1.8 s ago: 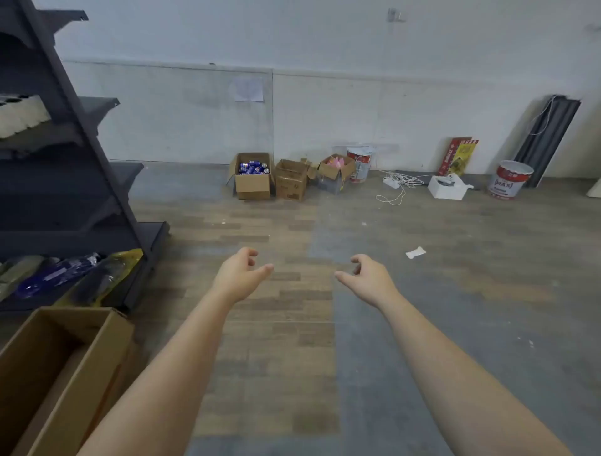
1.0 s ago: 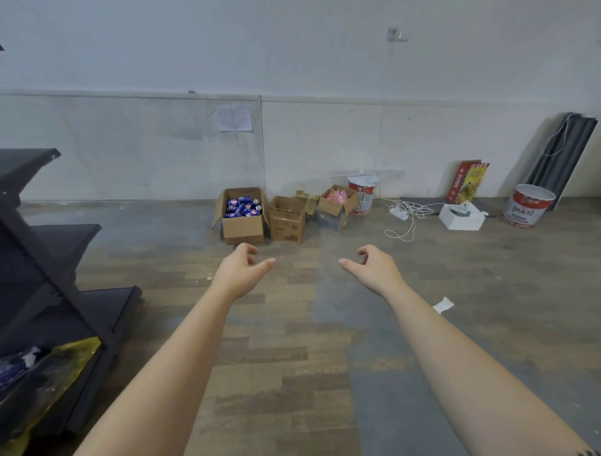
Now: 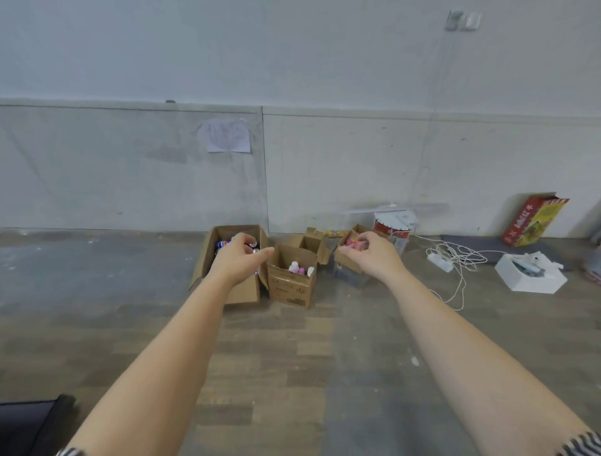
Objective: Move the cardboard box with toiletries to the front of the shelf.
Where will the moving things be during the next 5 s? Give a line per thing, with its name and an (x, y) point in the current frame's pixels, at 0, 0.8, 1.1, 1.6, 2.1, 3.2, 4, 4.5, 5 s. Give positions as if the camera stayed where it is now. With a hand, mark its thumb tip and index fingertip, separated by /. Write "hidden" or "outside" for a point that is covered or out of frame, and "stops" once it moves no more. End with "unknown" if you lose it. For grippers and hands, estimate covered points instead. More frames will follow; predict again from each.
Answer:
cardboard box of toiletries: (292, 276) (292, 276) (292, 276) (292, 276) (292, 276) (292, 274) (293, 221) (257, 201) (155, 209)
left hand: (272, 247)/(255, 239) (303, 179)/(289, 182) (290, 187)/(277, 193) (281, 219)/(271, 230) (285, 261)/(283, 271) (287, 277)/(283, 276) (276, 214)/(274, 215) (229, 190)/(229, 193) (118, 192)/(115, 195)
right hand: (337, 247)/(355, 240) (336, 171)/(341, 168) (319, 176)/(322, 175) (301, 206)/(304, 203) (300, 251)/(303, 246) (301, 253)/(302, 254) (307, 194)/(310, 197) (267, 167)/(274, 165) (170, 171)/(174, 175)

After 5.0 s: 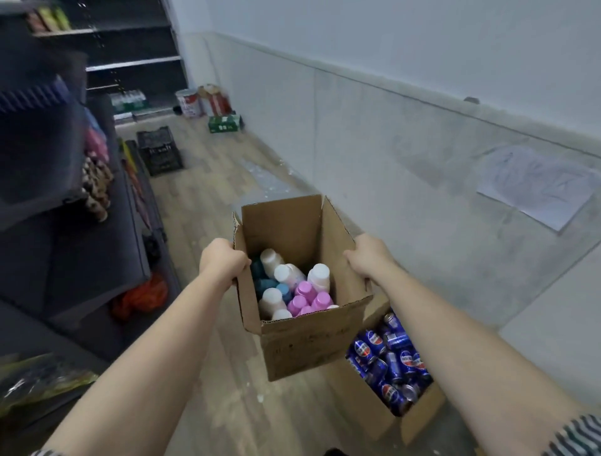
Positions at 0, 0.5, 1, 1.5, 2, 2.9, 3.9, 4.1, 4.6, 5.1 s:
cardboard box of toiletries: (299, 287) (245, 198) (220, 154) (202, 126) (185, 123) (170, 153) (198, 233) (200, 242) stops
left hand: (247, 261)/(243, 261) (202, 193)/(198, 195) (184, 152)/(182, 152) (174, 128)/(171, 130) (166, 133)/(167, 134) (167, 166)/(168, 165) (197, 249)/(198, 253) (198, 258)/(200, 261) (196, 264)/(200, 266) (194, 260)/(190, 269)
right hand: (350, 252)/(354, 258) (275, 172)/(278, 172) (237, 134)/(240, 131) (216, 112)/(218, 108) (188, 111)/(189, 109) (164, 148)/(163, 147) (190, 225)/(191, 224) (192, 233)/(194, 232) (196, 239)/(196, 240) (192, 241)/(188, 241)

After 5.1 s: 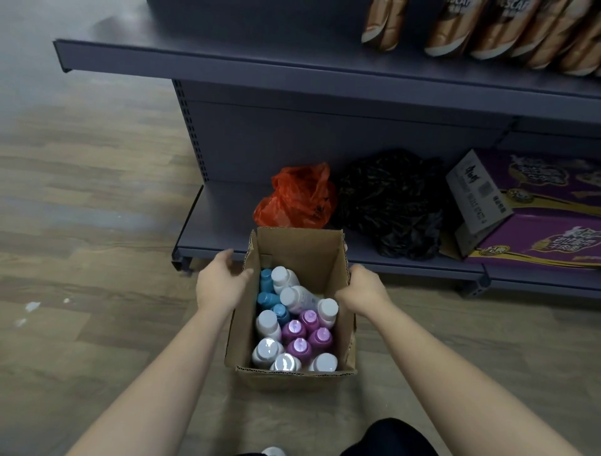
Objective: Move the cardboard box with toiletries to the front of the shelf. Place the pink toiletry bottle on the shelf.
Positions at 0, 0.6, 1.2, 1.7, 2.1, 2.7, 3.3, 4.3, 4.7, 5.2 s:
pink toiletry bottle: (299, 350) (299, 350) (299, 350) (299, 350) (298, 347) (293, 342) (301, 214) hidden hidden hidden
left hand: (250, 267)/(230, 249) (296, 290)/(292, 280) (282, 297)/(285, 287) (274, 310)/(281, 300) (279, 315)/(281, 301) (275, 318)/(279, 301) (290, 252)/(294, 217) unknown
right hand: (343, 295)/(348, 284) (320, 309)/(318, 296) (318, 307)/(314, 298) (300, 356)/(289, 342) (293, 342)/(292, 338) (292, 343)/(290, 342) (311, 194)/(290, 193) unknown

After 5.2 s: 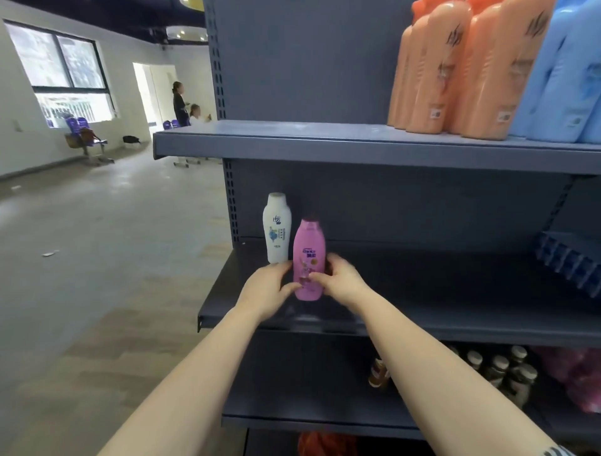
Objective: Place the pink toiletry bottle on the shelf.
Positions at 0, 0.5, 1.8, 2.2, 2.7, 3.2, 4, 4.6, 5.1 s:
pink toiletry bottle: (309, 260) (291, 257) (274, 253) stops
left hand: (302, 283)/(297, 263) (284, 276)/(283, 262) (267, 270)/(260, 268) (265, 276)/(261, 271) (275, 295)/(269, 285) (338, 420)/(324, 379) outside outside outside
right hand: (307, 276)/(311, 259) (288, 272)/(294, 257) (271, 268)/(276, 255) (276, 276)/(280, 262) (296, 292)/(303, 279) (366, 406)/(369, 386) outside outside outside

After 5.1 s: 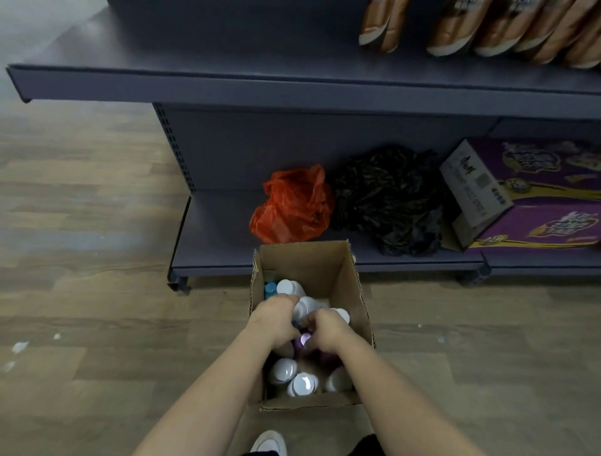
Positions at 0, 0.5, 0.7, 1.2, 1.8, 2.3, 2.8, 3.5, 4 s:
pink toiletry bottle: (304, 343) (302, 344) (302, 340) (321, 238) hidden hidden hidden hidden hidden
left hand: (300, 333)/(298, 301) (287, 336)/(292, 308) (288, 338)/(294, 307) (317, 279)/(301, 251) unknown
right hand: (304, 344)/(303, 332) (304, 349)/(300, 352) (303, 337)/(299, 341) (331, 226)/(326, 194) unknown

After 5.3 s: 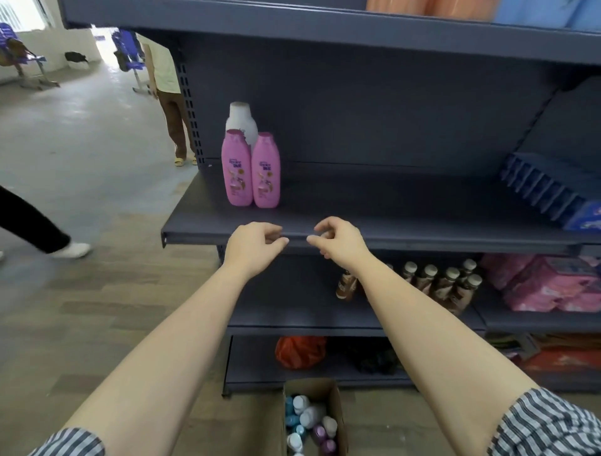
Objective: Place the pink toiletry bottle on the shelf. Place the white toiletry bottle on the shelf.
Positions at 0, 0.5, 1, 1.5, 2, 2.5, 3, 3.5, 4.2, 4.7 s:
white toiletry bottle: (312, 416) (312, 416) (312, 416) (312, 416) (311, 426) (312, 418) (320, 389) (334, 323) (377, 277) (398, 268)
left hand: (286, 239)/(280, 228) (316, 380)/(303, 353) (305, 413)/(297, 395) (305, 423)/(301, 407) (306, 427)/(302, 410) (305, 427)/(302, 406) (316, 402)/(312, 385) (334, 340)/(323, 327) (374, 294)/(351, 267) (386, 281)/(358, 250)
right hand: (309, 239)/(316, 233) (343, 372)/(343, 352) (325, 407)/(321, 388) (316, 424)/(311, 408) (306, 431)/(303, 412) (311, 412)/(311, 408) (316, 373)/(320, 364) (329, 306)/(342, 293) (349, 282)/(354, 254) (366, 272)/(380, 246)

